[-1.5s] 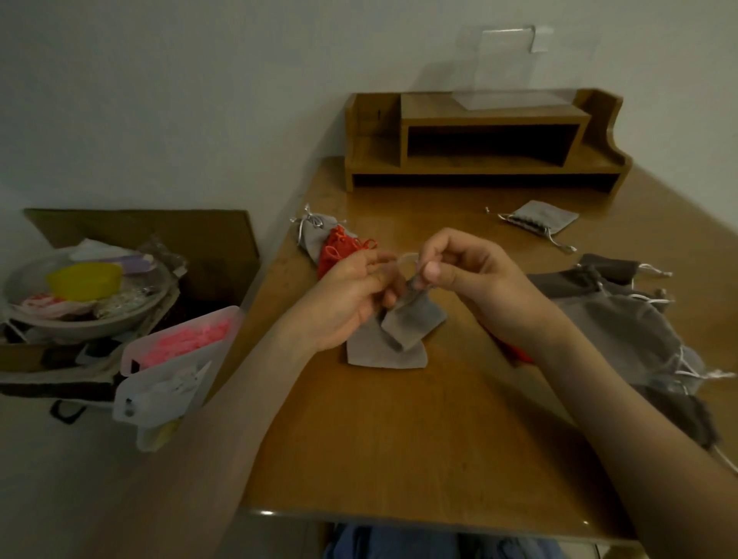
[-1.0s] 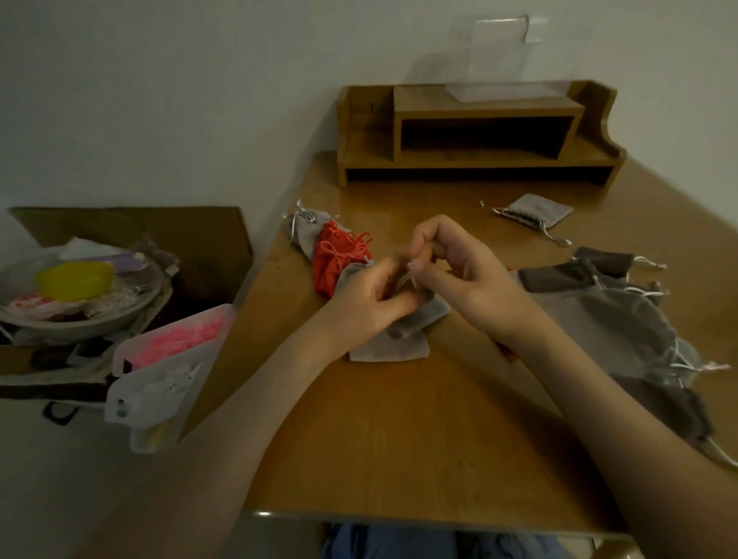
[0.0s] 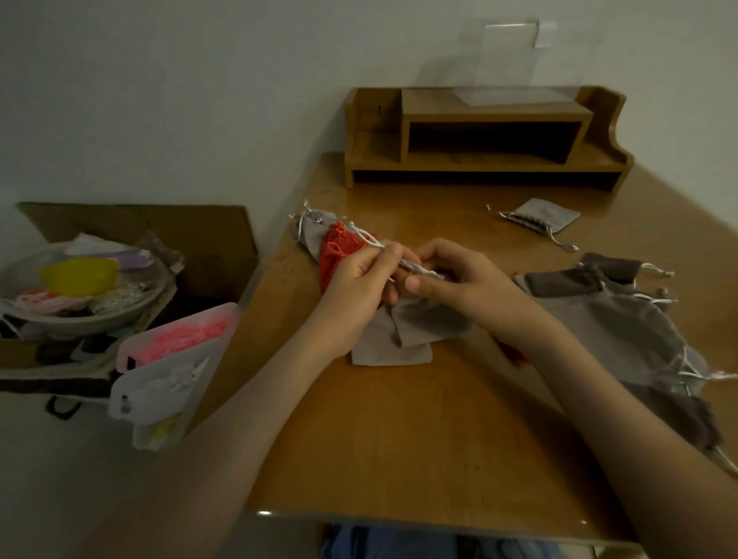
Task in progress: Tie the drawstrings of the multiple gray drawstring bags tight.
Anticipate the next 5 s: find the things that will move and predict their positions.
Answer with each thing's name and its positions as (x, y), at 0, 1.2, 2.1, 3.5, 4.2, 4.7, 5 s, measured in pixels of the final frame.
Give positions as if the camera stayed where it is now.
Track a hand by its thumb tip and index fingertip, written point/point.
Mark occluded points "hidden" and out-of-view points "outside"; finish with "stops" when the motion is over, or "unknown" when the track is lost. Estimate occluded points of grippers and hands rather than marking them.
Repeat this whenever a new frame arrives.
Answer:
gray drawstring bag: (429, 322) (447, 318) (430, 312) (409, 327) (411, 339) stops
left hand: (398, 244)/(422, 262) (408, 269)/(415, 263) (384, 251)/(394, 246) (392, 252)/(392, 223) (420, 273)/(409, 286) (423, 279)/(412, 290) (413, 279)/(412, 294)
right hand: (401, 280)/(401, 266) (425, 251)/(418, 269) (448, 240)/(439, 259) (416, 260)/(412, 268) (410, 261)/(421, 260) (413, 259)/(411, 262) (412, 264)/(406, 253)

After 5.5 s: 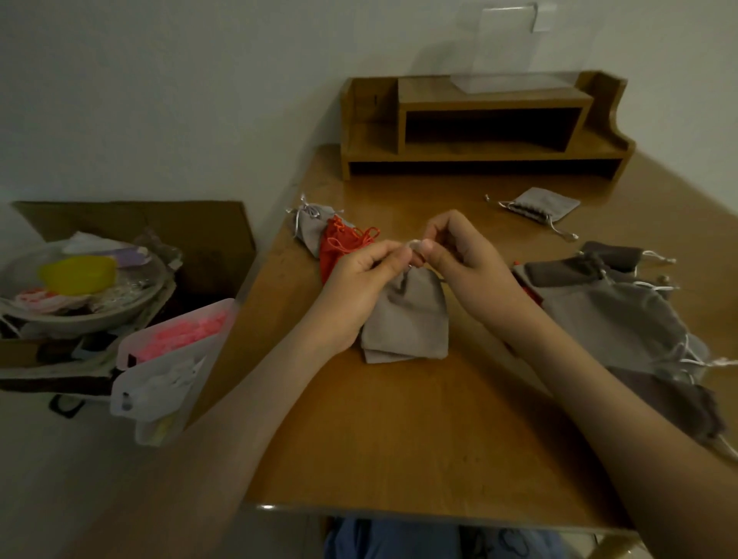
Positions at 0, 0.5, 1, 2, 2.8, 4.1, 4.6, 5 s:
left hand: (413, 244)/(429, 255) (406, 240)/(417, 253) (395, 243)/(412, 259) (418, 253)/(421, 293) (400, 249)/(407, 292) (407, 258)/(411, 263) (406, 258)/(419, 268) (402, 253)/(417, 260)
right hand: (417, 241)/(417, 241) (409, 265)/(417, 286) (435, 245)/(430, 265) (409, 266)/(406, 255) (406, 255)/(406, 264) (415, 268)/(410, 276) (400, 256)/(412, 249) (399, 276)/(405, 257)

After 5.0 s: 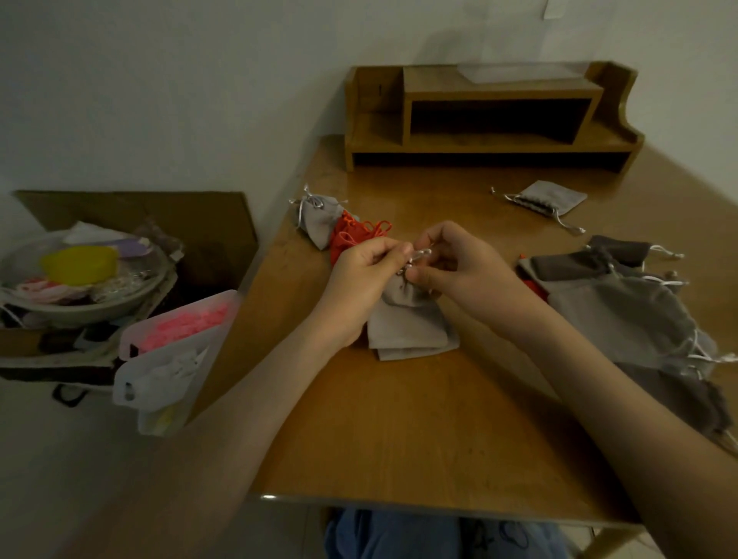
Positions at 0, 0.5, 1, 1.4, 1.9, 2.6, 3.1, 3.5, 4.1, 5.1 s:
gray drawstring bag: (408, 313) (400, 314) (397, 313) (397, 311) (408, 328) (419, 309) (434, 307) (422, 306) (413, 302) (407, 296)
left hand: (407, 245)/(422, 252) (407, 239)/(422, 255) (410, 239)/(420, 244) (413, 239)/(421, 236) (413, 273)/(418, 268) (403, 251)/(404, 252) (419, 254)/(418, 241) (420, 242)/(398, 231) (404, 242)/(398, 248) (392, 245)/(377, 262)
right hand: (404, 268)/(411, 248) (410, 265)/(409, 278) (409, 257)/(399, 266) (408, 257)/(401, 267) (410, 277)/(402, 285) (410, 251)/(414, 266) (420, 247)/(418, 262) (424, 241)/(418, 264) (426, 240)/(417, 264) (400, 267)/(402, 249)

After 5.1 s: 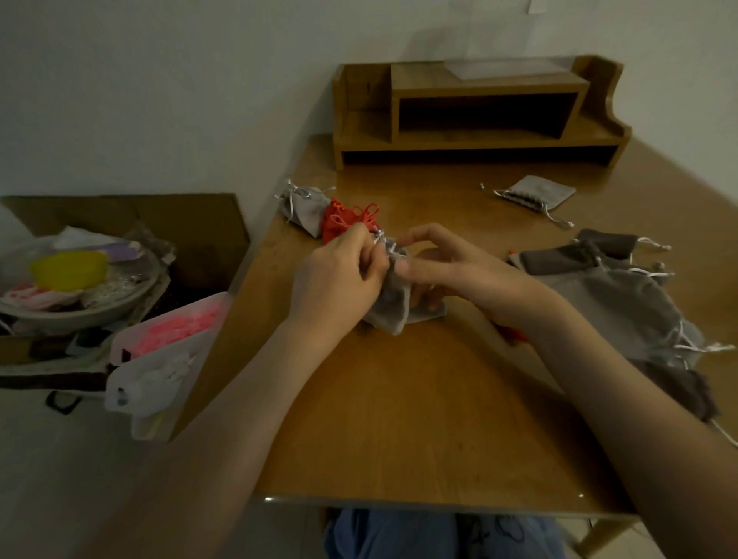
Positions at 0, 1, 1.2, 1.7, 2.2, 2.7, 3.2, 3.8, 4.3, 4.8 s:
gray drawstring bag: (391, 294) (437, 310) (440, 318) (452, 345) stops
gray drawstring bag: (613, 311) (613, 311) (613, 311) (635, 311) (454, 266) (443, 300) (434, 295) (425, 285) (475, 335) (492, 362)
left hand: (380, 243)/(365, 260) (427, 264)/(427, 261) (471, 268)/(466, 259) (529, 272)/(522, 260) (452, 249)/(432, 223) (408, 239)/(420, 256) (390, 230)/(413, 244) (352, 227)/(380, 235) (410, 240)/(440, 256) (487, 310)/(474, 268)
right hand: (388, 265)/(391, 246) (460, 269)/(446, 253) (511, 267)/(502, 243) (621, 250)/(598, 237) (459, 210)/(448, 215) (443, 255)/(421, 237) (457, 248)/(445, 250) (488, 212)/(484, 231) (486, 226)/(472, 202) (434, 270)/(431, 271)

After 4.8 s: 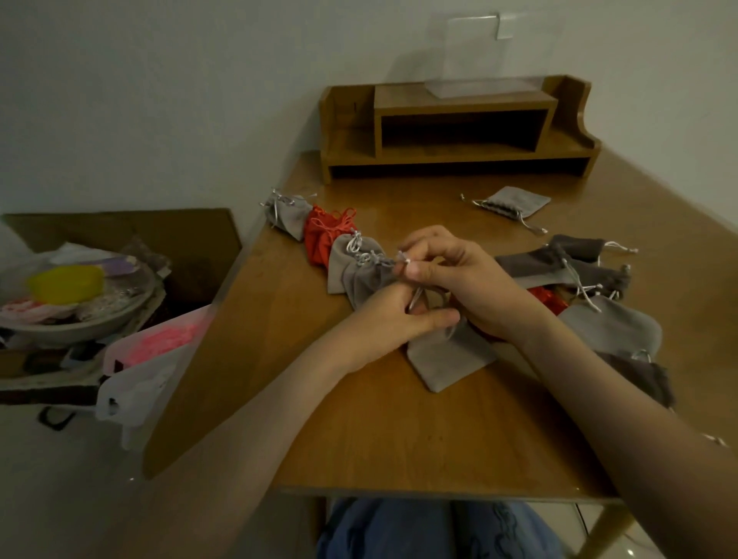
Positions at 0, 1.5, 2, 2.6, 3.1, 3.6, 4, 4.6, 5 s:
gray drawstring bag: (450, 352) (423, 321) (406, 341) (430, 320) (422, 299) (427, 336) (443, 340) (426, 332) (439, 329)
left hand: (457, 310)/(447, 271) (405, 263)/(400, 256) (401, 264)/(402, 265) (395, 262)/(405, 247) (385, 248)/(387, 274) (391, 241)/(391, 264) (375, 233)/(362, 204) (402, 255)/(400, 253) (410, 258)/(413, 275)
right hand: (403, 271)/(399, 271) (417, 257)/(410, 251) (410, 265)/(391, 280) (434, 243)/(425, 262) (460, 233)/(452, 230) (395, 283)/(391, 280) (401, 276)/(403, 283) (411, 261)/(409, 258) (411, 253)/(407, 254)

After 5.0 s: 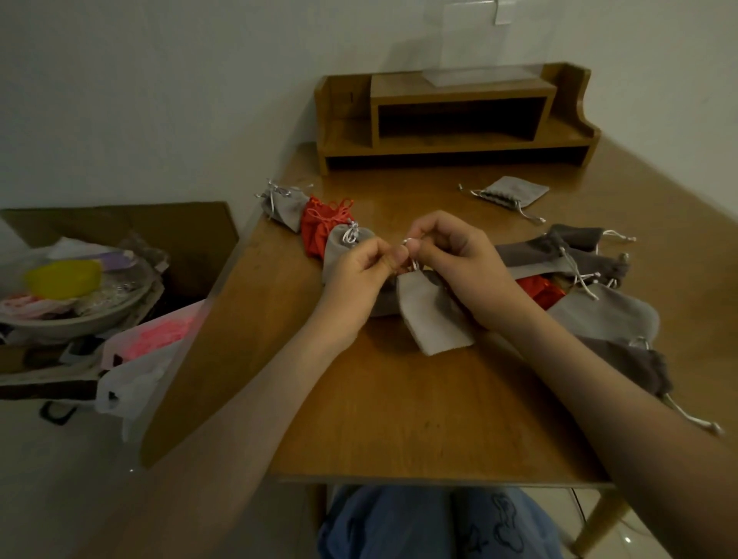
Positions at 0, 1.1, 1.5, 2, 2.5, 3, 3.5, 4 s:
gray drawstring bag: (434, 313) (421, 328) (425, 323) (418, 327) (432, 321) (431, 321) (434, 328) (410, 300)
left hand: (407, 247)/(409, 265) (424, 253)/(433, 268) (410, 261)/(406, 279) (411, 246)/(415, 278) (414, 257)/(433, 264) (396, 253)/(402, 244) (425, 269)/(421, 273) (395, 237)/(398, 239)
right hand: (408, 242)/(404, 243) (409, 250)/(408, 253) (410, 249)/(410, 253) (424, 238)/(418, 239) (421, 239)/(418, 237) (414, 245)/(406, 228) (414, 249)/(399, 231) (419, 251)/(418, 268)

